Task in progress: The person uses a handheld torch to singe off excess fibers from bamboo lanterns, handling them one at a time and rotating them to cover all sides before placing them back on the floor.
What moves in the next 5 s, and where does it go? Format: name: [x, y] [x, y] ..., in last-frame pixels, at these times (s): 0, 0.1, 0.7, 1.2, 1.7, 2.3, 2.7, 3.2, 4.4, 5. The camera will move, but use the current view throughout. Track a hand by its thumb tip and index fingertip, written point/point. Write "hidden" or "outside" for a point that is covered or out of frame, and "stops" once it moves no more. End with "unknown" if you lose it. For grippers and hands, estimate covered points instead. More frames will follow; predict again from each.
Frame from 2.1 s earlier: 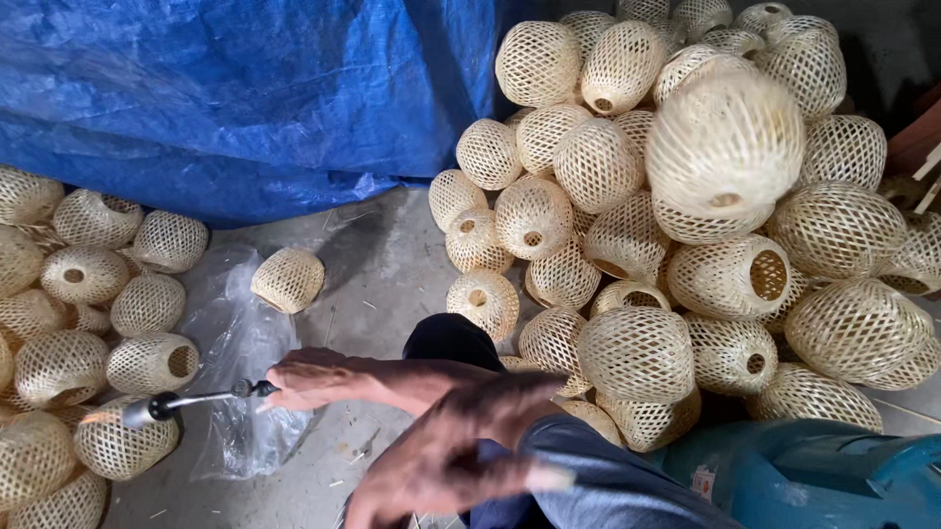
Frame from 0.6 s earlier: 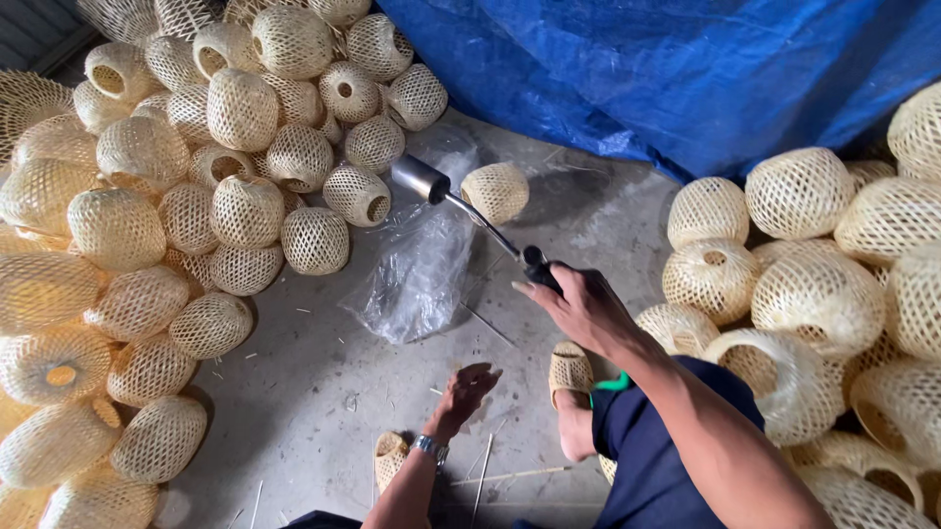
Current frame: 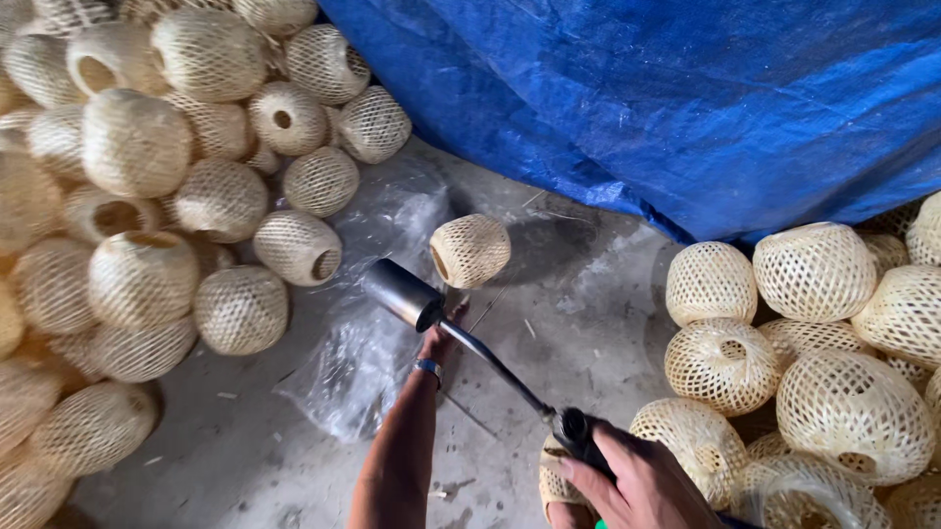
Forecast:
handheld gas torch: [493, 363] [501, 358] [538, 327] [523, 320] [426, 426] [397, 498] [403, 518] outside outside [406, 490]
woven bamboo lantern: [470, 251] [470, 251] [468, 273] [377, 332] [210, 477] outside outside outside outside outside
left hand: [474, 304]/[464, 293] [478, 287]/[467, 278] [456, 288]/[450, 283] [368, 374]/[360, 348] [237, 517]/[201, 496] outside outside outside outside outside
right hand: [578, 482]/[567, 451] [586, 475]/[583, 438] [604, 448]/[609, 420] [582, 430]/[604, 425] [520, 491]/[534, 473] outside/[532, 519] outside outside outside outside/[510, 514]

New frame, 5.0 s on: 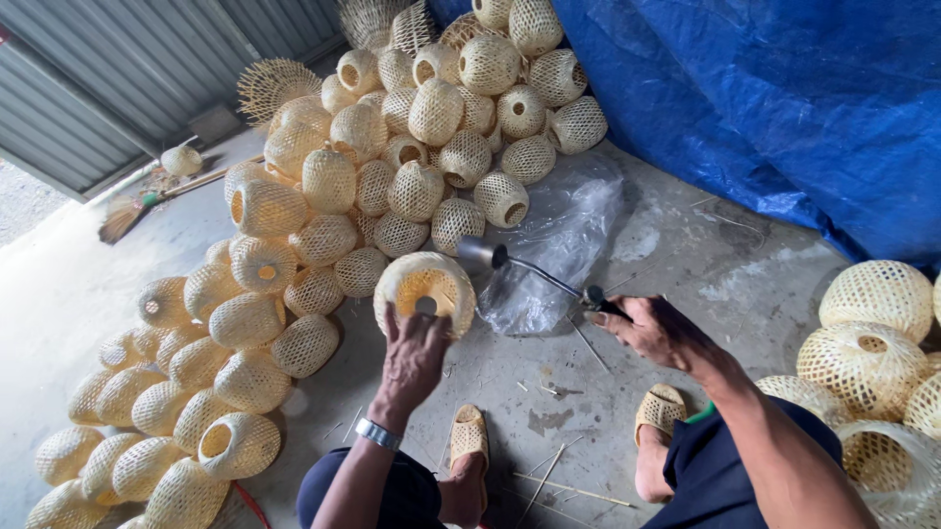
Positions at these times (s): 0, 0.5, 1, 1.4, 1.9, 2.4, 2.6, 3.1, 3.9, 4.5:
handheld gas torch: [541, 275] [548, 240] [555, 241] [536, 249] [544, 286] [525, 306] [523, 336] [531, 321] stops
woven bamboo lantern: [425, 297] [534, 323] [547, 333] [534, 344] [427, 292] [412, 302] [416, 316] [437, 312] [442, 308] [397, 289]
left hand: [445, 338]/[445, 314] [557, 391]/[575, 350] [471, 364]/[504, 358] [469, 362]/[496, 344] [374, 332]/[389, 313] [353, 331]/[368, 324] [353, 324]/[365, 319] [381, 324]/[389, 321] [377, 325]/[398, 313] [362, 332]/[365, 333]
right hand: [591, 319]/[600, 322] [564, 319]/[601, 299] [590, 306]/[611, 297] [574, 312]/[598, 302] [603, 330]/[605, 322] [580, 341]/[594, 330] [583, 354]/[592, 343] [589, 348]/[592, 338] [587, 342]/[593, 351] [594, 340]/[596, 337]

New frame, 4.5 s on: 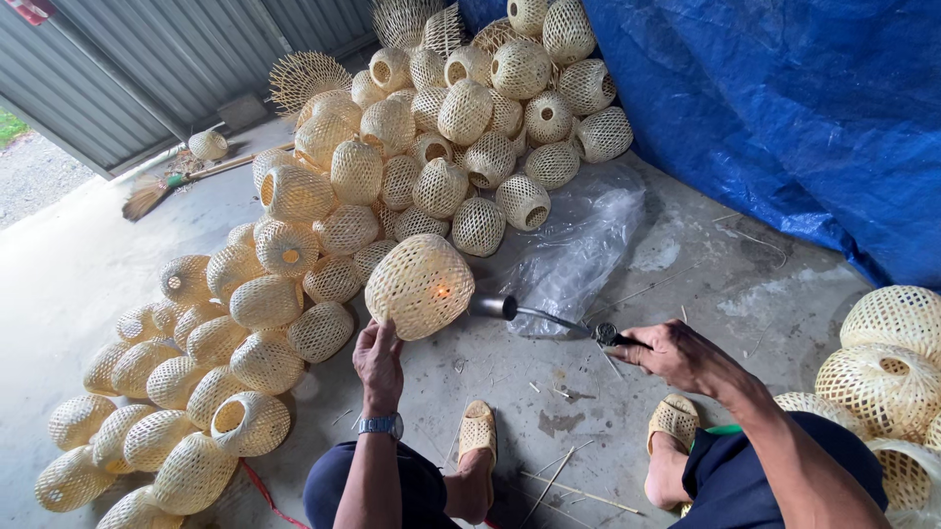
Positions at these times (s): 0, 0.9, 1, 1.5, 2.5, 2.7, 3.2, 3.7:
handheld gas torch: [553, 319] [572, 298] [573, 295] [560, 315] [620, 295] [615, 291] [603, 280] [608, 254]
woven bamboo lantern: [419, 287] [416, 326] [418, 320] [429, 290] [545, 281] [613, 274] hidden hidden
left hand: [383, 326]/[385, 327] [353, 328]/[364, 326] [348, 330]/[368, 320] [399, 329]/[404, 328] [484, 310]/[523, 295] [538, 289]/[582, 280] outside [556, 470]/[562, 430]
right hand: [616, 348]/[617, 346] [637, 334]/[642, 337] [639, 332]/[644, 338] [624, 341]/[630, 344] [640, 309]/[655, 320] [640, 309]/[642, 306] [630, 316]/[652, 326] [635, 301]/[658, 315]

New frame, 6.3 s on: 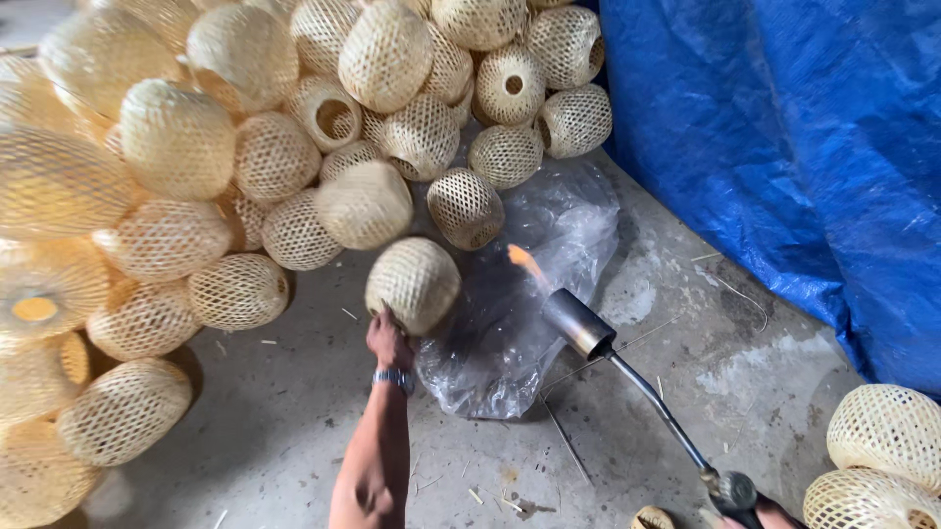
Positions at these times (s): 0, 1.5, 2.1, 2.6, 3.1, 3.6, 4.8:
handheld gas torch: hidden outside [572, 511] [574, 499] [570, 505] [567, 478] [612, 441]
woven bamboo lantern: [412, 285] [307, 437] [318, 469] [299, 449] [323, 406] [354, 401] [409, 516]
left hand: [383, 303]/[392, 303] [184, 447]/[210, 408] [200, 432]/[230, 417] [184, 444]/[221, 398] [214, 427]/[260, 400] [271, 412]/[289, 406] outside/[390, 509]

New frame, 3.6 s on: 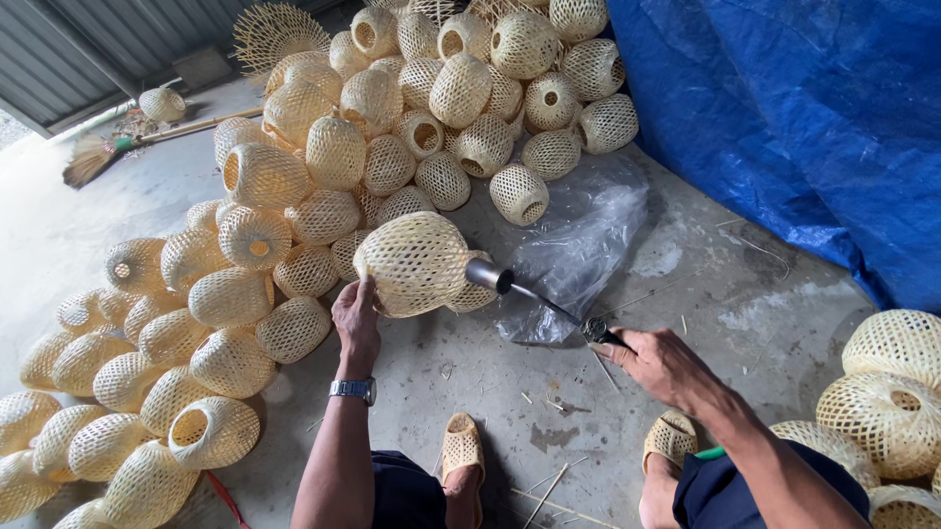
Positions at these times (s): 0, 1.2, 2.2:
handheld gas torch: [544, 303] [574, 279] [571, 244]
woven bamboo lantern: [413, 263] [435, 266] [543, 343]
left hand: [364, 277]/[375, 281] [433, 324]/[432, 308] [594, 412]/[619, 379]
right hand: [603, 353]/[605, 350] [627, 326]/[644, 352] [592, 325]/[620, 319]

